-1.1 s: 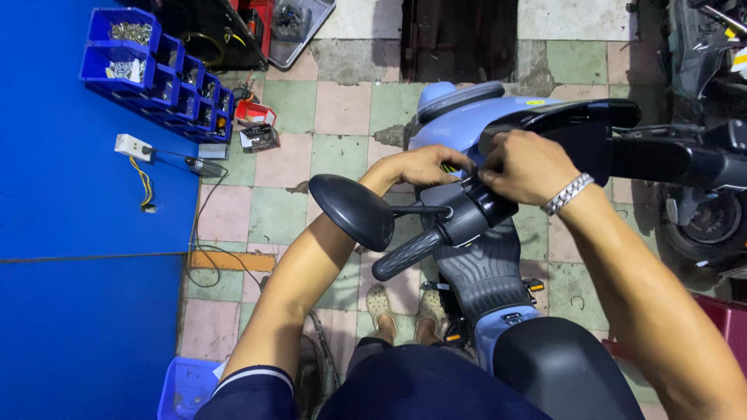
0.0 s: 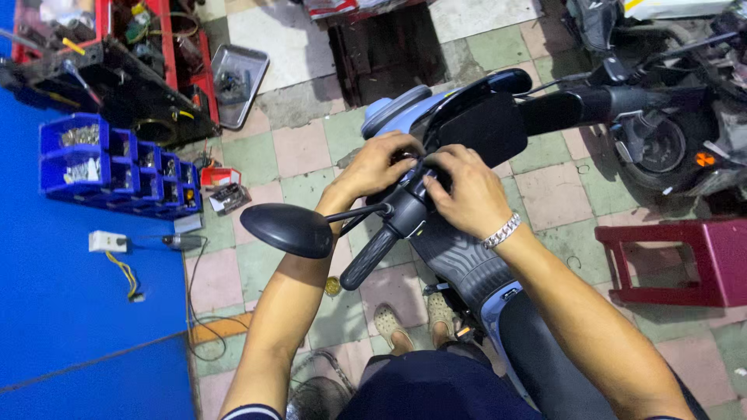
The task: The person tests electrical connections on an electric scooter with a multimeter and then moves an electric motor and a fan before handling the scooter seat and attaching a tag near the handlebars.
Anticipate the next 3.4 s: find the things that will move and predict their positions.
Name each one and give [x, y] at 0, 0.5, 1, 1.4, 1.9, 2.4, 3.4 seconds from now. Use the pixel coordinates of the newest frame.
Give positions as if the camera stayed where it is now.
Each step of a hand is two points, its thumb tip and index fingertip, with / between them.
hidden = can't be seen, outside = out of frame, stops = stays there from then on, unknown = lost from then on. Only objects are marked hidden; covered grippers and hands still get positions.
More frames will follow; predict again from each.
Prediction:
small black plastic clamp piece: hidden hidden hidden [426, 302] [440, 335] [507, 387] outside
small dark part with metal screw: hidden hidden [334, 175] [341, 283] [400, 301] [475, 362] [489, 414]
left hand: [416, 166]/[419, 155] [415, 160]/[409, 156] [354, 171]/[355, 170] [327, 263]/[347, 270] [404, 286]/[409, 291] [478, 350]/[483, 349] [495, 408]/[499, 407]
right hand: [428, 178]/[430, 162] [432, 203]/[437, 167] [429, 250]/[444, 211] [411, 305]/[416, 284] [425, 344]/[429, 322] [494, 396]/[491, 367] outside

